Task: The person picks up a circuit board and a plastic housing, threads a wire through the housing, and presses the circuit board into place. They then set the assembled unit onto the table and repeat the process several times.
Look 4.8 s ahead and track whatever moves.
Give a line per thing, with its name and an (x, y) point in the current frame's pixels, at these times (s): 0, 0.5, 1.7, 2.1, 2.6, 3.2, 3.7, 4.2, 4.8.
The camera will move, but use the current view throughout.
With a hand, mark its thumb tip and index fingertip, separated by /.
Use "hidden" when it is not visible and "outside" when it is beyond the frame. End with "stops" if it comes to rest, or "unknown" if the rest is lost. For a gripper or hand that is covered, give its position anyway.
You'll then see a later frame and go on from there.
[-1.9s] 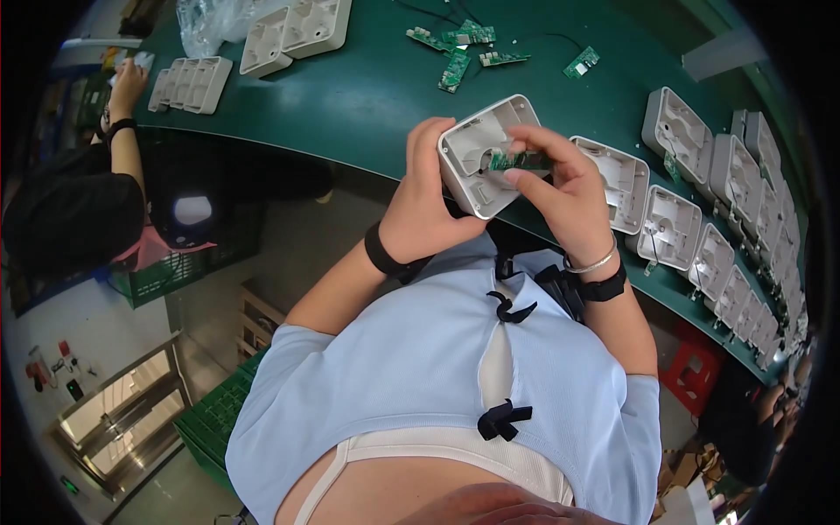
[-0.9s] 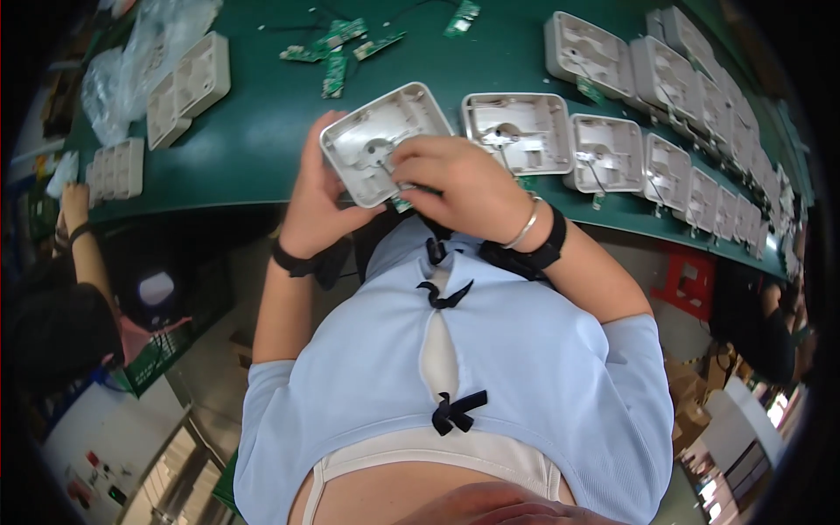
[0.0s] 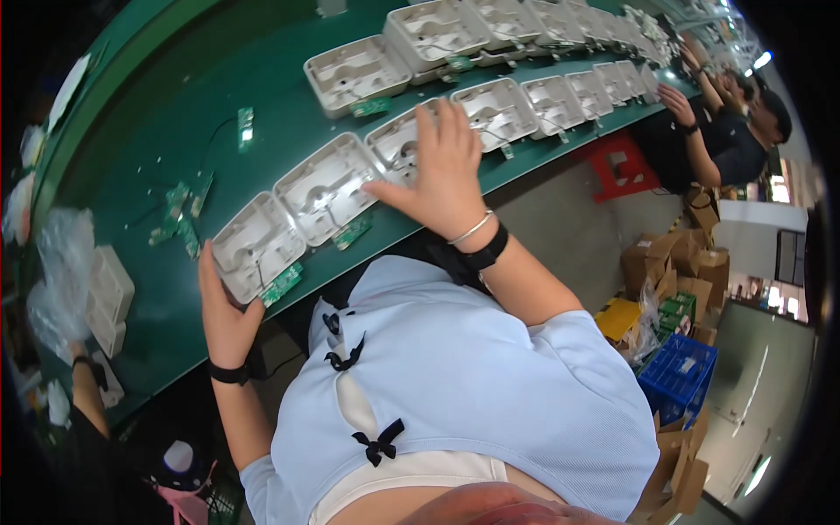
white plastic housing: (257, 247) (288, 224) (441, 136) (494, 118) (511, 115) (553, 98) stops
green circuit board with wire: (281, 283) (309, 264) (449, 181) (498, 161) (507, 161) (550, 153) (570, 130) hidden hidden
white plastic housing: (328, 186) (369, 165) (500, 103) (540, 95) (565, 94) (589, 86) stops
white plastic housing: (404, 142) (446, 127) (551, 93) (579, 90) (610, 92) (620, 84) (618, 90) stops
white plastic housing: (493, 114) (521, 107) (594, 93) (614, 95) (638, 94) (640, 82) (641, 88) hidden hidden
white plastic housing: (553, 105) (571, 98) (625, 94) (641, 99) (656, 104) (655, 82) (656, 84) hidden hidden
white plastic housing: (112, 282) (112, 282) (112, 282) (112, 282) (112, 282) (112, 282) (112, 282) (108, 280) (208, 286)
left hand: (248, 294)/(207, 241) (278, 282)/(237, 218) (412, 192)/(386, 126) (468, 159)/(445, 103) (485, 150)/(459, 101) (548, 135)/(518, 95) (334, 206)/(327, 184) (133, 275)/(123, 283) (243, 327)/(233, 327)
right hand: (384, 172)/(420, 110) (416, 162)/(444, 103) (533, 107)/(551, 90) (563, 98)/(576, 85) (637, 111)/(641, 118) (638, 103)/(636, 104) (666, 121)/(661, 113) (315, 127)/(285, 100) (238, 136)/(235, 134)

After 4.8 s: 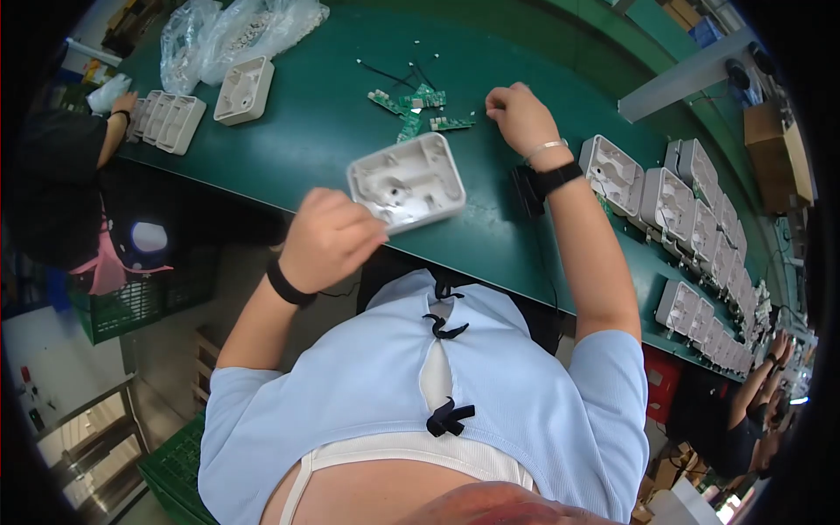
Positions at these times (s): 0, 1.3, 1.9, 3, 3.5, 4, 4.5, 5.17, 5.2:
white plastic housing: (407, 182) (483, 214) (502, 219) (500, 218) (495, 212) (491, 212) (542, 248) (649, 282) (649, 282)
green circuit board with wire: hidden (586, 258) (547, 204) (534, 200) (506, 244) (488, 263) (531, 298) hidden hidden
bunch of green circuit boards: (417, 108) (417, 108) (417, 108) (417, 108) (417, 108) (417, 108) (417, 108) (442, 118) (446, 124)
left hand: (378, 234)/(374, 226) (446, 255)/(442, 172) (477, 265)/(484, 174) (474, 261)/(475, 176) (465, 265)/(458, 174) (464, 263)/(454, 173) (449, 225)/(463, 174) (438, 148)/(444, 138) (446, 160)/(453, 149)
right hand: (495, 111)/(495, 107) (602, 289)/(607, 277) (519, 230)/(519, 218) (530, 218)/(541, 196) (511, 251)/(517, 236) (493, 263)/(498, 248) (548, 298)/(541, 288) (638, 303)/(642, 283) (628, 296)/(634, 276)

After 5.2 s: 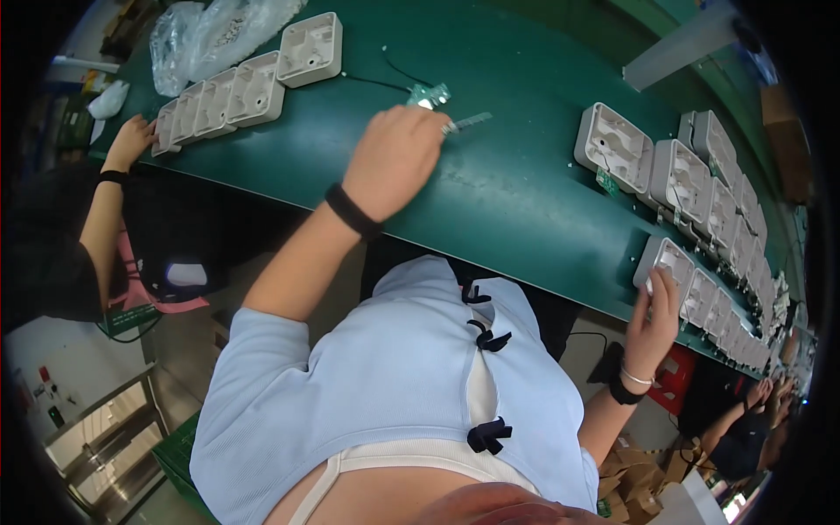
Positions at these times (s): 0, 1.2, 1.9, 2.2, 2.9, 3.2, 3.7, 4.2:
white plastic housing: (311, 50) (310, 40) (476, 182) (483, 186) (493, 192) stops
green circuit board with wire: (470, 121) (542, 151) (602, 181) (574, 183) (555, 191) (544, 188) (524, 173) (536, 171)
bunch of green circuit boards: (428, 98) (433, 115) stops
left hand: (430, 136)/(437, 124) (335, 65)/(321, 59) (449, 239)/(451, 231) (451, 238)/(459, 182) (469, 238)/(459, 155) (473, 238)/(463, 155) (487, 235)/(478, 151) (490, 236)/(479, 154)
right hand: (639, 285)/(646, 263) (535, 208)/(525, 200) (570, 204)/(570, 191) (531, 207)/(531, 197) (509, 217)/(508, 210) (515, 215)/(505, 208) (513, 204)/(516, 198) (514, 203)/(516, 200)

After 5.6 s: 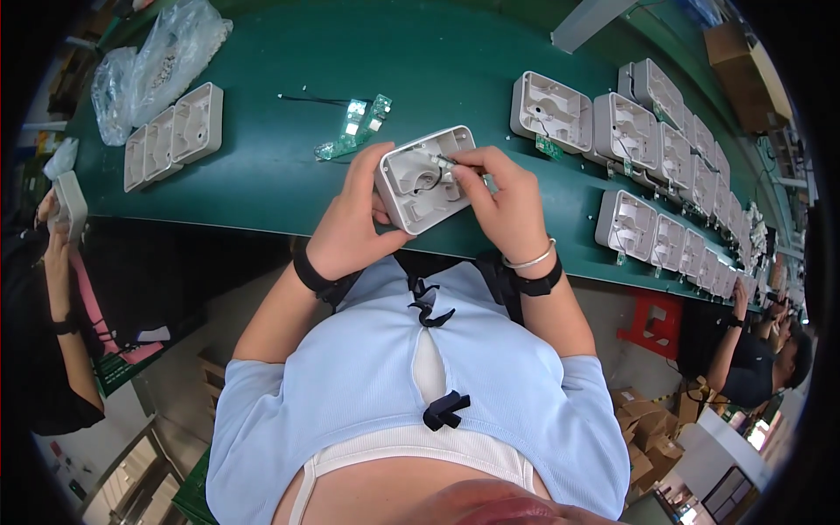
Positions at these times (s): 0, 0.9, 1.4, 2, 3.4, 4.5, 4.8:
white plastic housing: (427, 179) (437, 182) (533, 207) (567, 205) stops
green circuit board with wire: (446, 163) (446, 236) (522, 252) hidden (566, 246) stops
white plastic housing: (197, 122) (197, 122) (197, 122) (200, 121) (343, 184) (436, 182) (437, 182)
green circuit board with wire: (336, 150) (336, 150) (336, 150) (336, 150) (523, 163) (495, 177) (479, 179)
left hand: (407, 235)/(388, 148) (415, 239)/(393, 152) (396, 219)/(394, 147) (231, 132)/(191, 126) (363, 231)/(354, 219) (426, 221)/(396, 141) (425, 230)/(403, 152)
right hand: (456, 179)/(455, 164) (449, 236)/(454, 223) (533, 256)/(527, 243) (569, 244)/(566, 229) (491, 168)/(486, 160) (443, 199)/(441, 188) (443, 203)/(442, 191)

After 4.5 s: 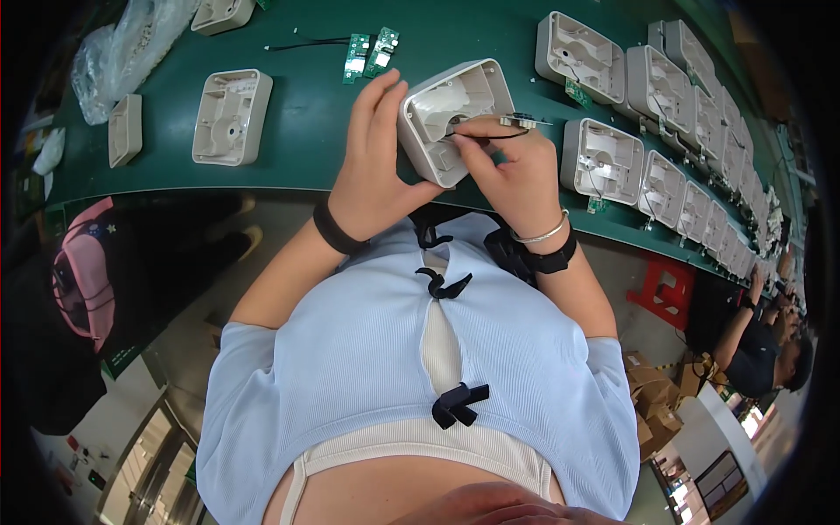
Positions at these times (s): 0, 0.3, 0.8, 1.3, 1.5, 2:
green circuit board with wire: (520, 121) (502, 122) (495, 116) (496, 132) (481, 148) (463, 175)
left hand: (441, 168)/(406, 76) (439, 178)/(414, 89) (425, 173)/(399, 82) (428, 176)/(401, 84) (431, 180)/(404, 86) (431, 183)/(399, 86)
right hand: (460, 143)/(458, 131) (461, 147)/(459, 134) (502, 123)/(503, 103) (487, 145)/(498, 117) (477, 165)/(480, 139) (466, 197)/(469, 180)

